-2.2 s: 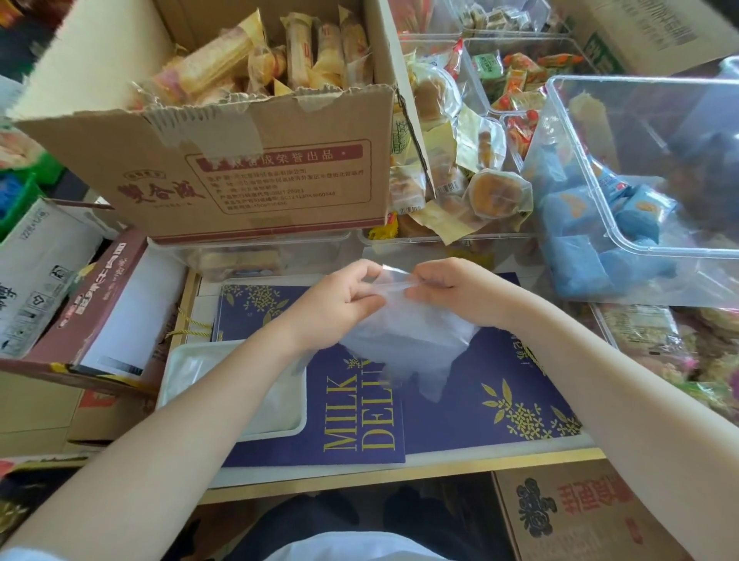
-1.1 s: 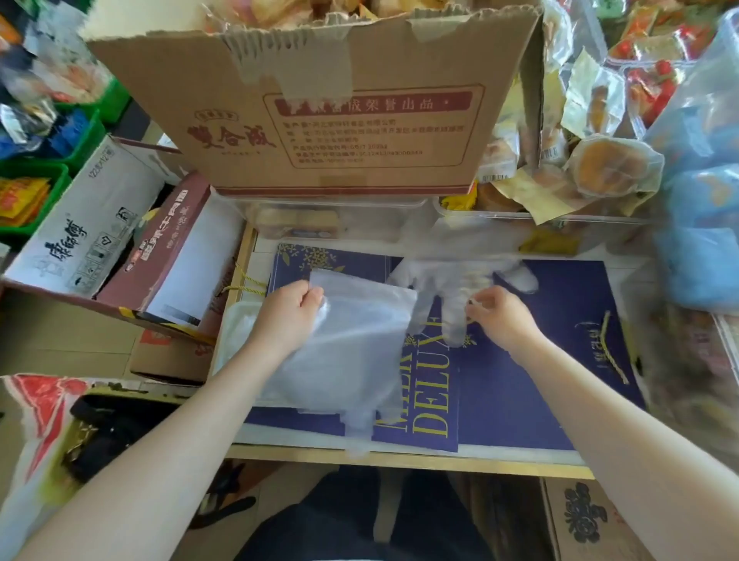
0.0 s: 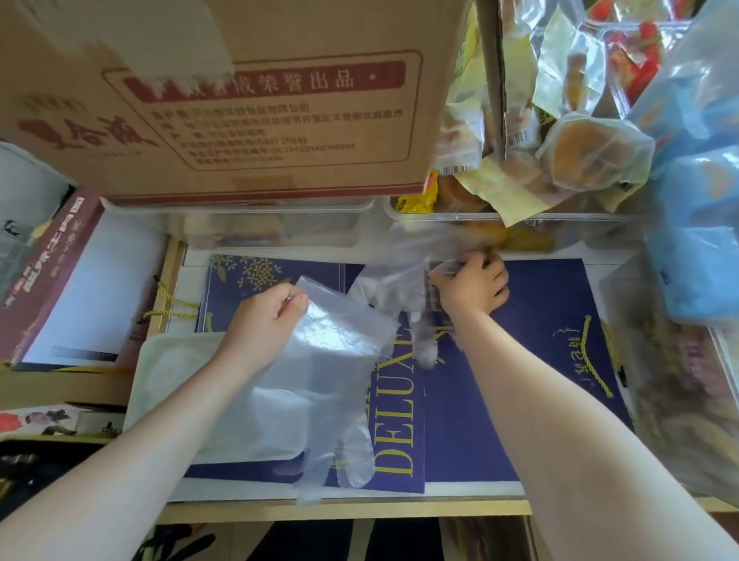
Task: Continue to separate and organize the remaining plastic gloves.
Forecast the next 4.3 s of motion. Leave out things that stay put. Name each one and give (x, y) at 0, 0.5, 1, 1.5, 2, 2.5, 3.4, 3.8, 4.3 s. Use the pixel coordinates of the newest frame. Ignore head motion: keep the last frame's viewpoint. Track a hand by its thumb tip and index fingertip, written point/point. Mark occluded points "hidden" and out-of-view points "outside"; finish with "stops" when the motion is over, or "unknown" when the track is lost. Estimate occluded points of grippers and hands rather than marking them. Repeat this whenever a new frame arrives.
clear plastic glove: (323, 382) (322, 385) (327, 395) (327, 391) (329, 357) (392, 337) (430, 347) (446, 401) (447, 391)
clear plastic glove: (413, 283) (468, 364) (459, 385) (452, 379) (450, 372) (433, 367) (452, 340) (453, 402) (452, 393)
left hand: (300, 295)/(302, 307) (297, 297)/(299, 317) (304, 307)/(303, 329) (309, 301)/(305, 328) (314, 267)/(321, 292) (381, 283)/(389, 303) (419, 333)/(449, 339) (397, 338)/(396, 319) (405, 310)/(411, 310)
right hand: (435, 269)/(467, 259) (487, 339)/(490, 336) (437, 334)/(497, 278) (469, 335)/(511, 306) (475, 341)/(492, 352) (455, 294)/(461, 345) (539, 302)/(534, 270) (471, 354)/(471, 355) (476, 325)/(491, 289)

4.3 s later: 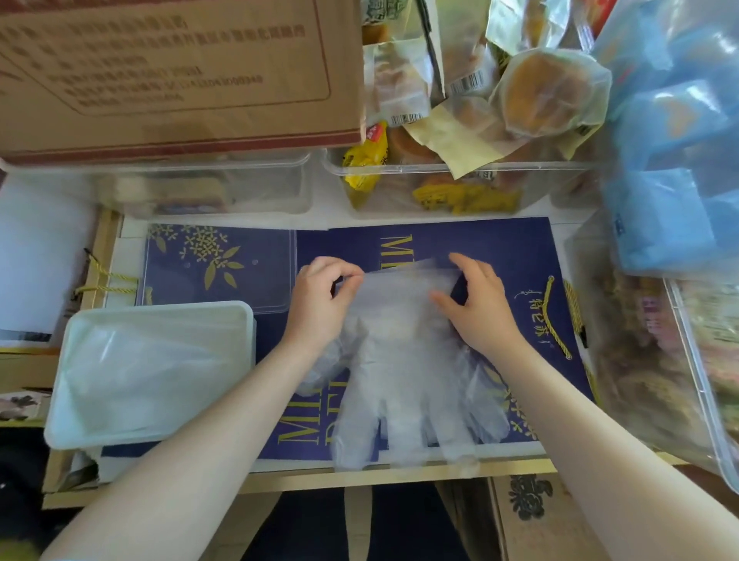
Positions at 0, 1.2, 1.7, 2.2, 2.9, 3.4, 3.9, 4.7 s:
clear plastic glove: (402, 359) (404, 366) (407, 378) (403, 355) (400, 304) (384, 337) (371, 330) (343, 362)
clear plastic glove: (410, 361) (411, 368) (414, 380) (408, 357) (405, 306) (389, 339) (376, 332) (347, 364)
left hand: (356, 276)/(363, 276) (357, 313)/(333, 280) (353, 337)/(330, 308) (358, 326)/(362, 329) (362, 292)/(367, 293) (324, 275)/(346, 280) (345, 291)/(338, 284) (320, 312)/(321, 288)
right hand: (433, 289)/(450, 252) (413, 283)/(431, 264) (397, 320)/(405, 303) (411, 285)/(410, 281) (422, 298)/(415, 300) (426, 326)/(424, 321) (420, 324)/(423, 313) (331, 319)/(359, 331)

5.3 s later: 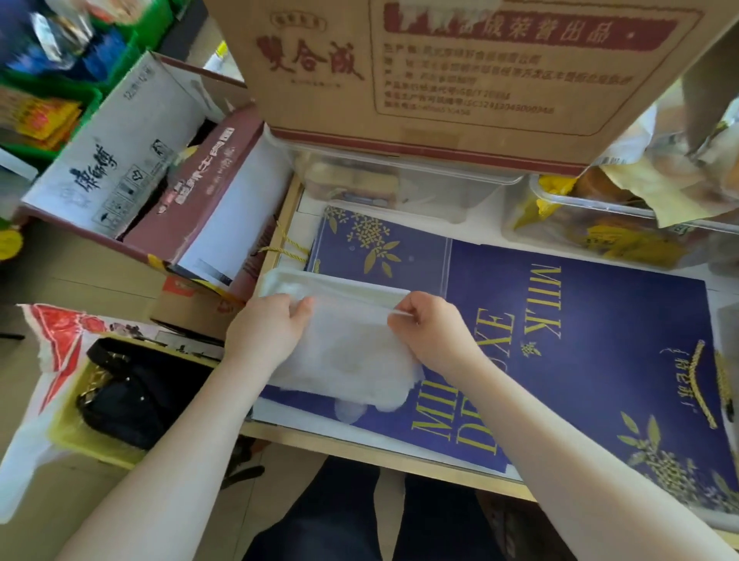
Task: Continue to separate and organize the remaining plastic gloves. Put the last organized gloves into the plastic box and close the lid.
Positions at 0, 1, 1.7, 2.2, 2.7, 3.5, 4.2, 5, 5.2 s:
clear plastic glove: (344, 350) (349, 341) (338, 354) (340, 355) (324, 357) hidden hidden hidden hidden
clear plastic glove: (348, 353) (353, 344) (341, 356) (344, 357) (327, 360) hidden hidden hidden hidden
white rectangular plastic box: (333, 335) (333, 335) (333, 335) (333, 335) (333, 335) (343, 362) (369, 317) (382, 339) (387, 336)
clear plastic lid: (382, 258) (382, 258) (402, 266) (407, 261) (347, 310) (347, 355) (371, 312) (384, 335) (388, 333)
left hand: (310, 292)/(290, 323) (297, 370)/(321, 332) (289, 387)/(315, 345) (287, 393)/(314, 352) (292, 339)/(303, 319) (278, 339)/(274, 334) (301, 269)/(300, 269) (340, 268)/(337, 263) (362, 267)/(365, 264)
right hand: (400, 313)/(398, 322) (440, 309)/(438, 293) (447, 342)/(450, 321) (432, 305)/(437, 255) (384, 362)/(367, 333) (394, 325)/(404, 301) (469, 280)/(457, 283) (454, 258)/(436, 283) (455, 259)/(439, 279)

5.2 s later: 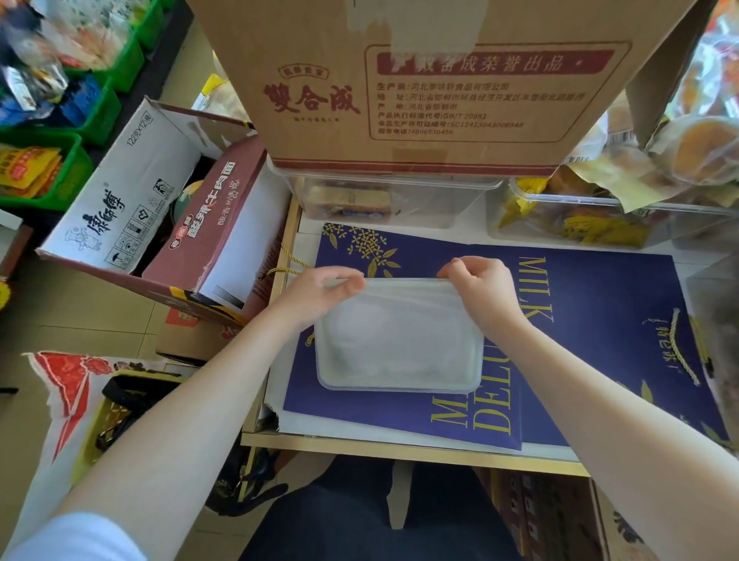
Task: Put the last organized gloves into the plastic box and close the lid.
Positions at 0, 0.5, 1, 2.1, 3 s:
white rectangular plastic box: (398, 337) (398, 281) (383, 270) (370, 266) (352, 256)
clear plastic lid: (398, 334) (398, 278) (383, 266) (370, 262) (351, 253)
left hand: (371, 275)/(370, 273) (348, 244)/(340, 253) (340, 271)/(340, 279) (307, 277)/(318, 278) (279, 290)/(297, 269)
right hand: (451, 259)/(439, 279) (464, 246)/(455, 289) (415, 287)/(429, 274) (433, 274)/(429, 280) (407, 278)/(417, 236)

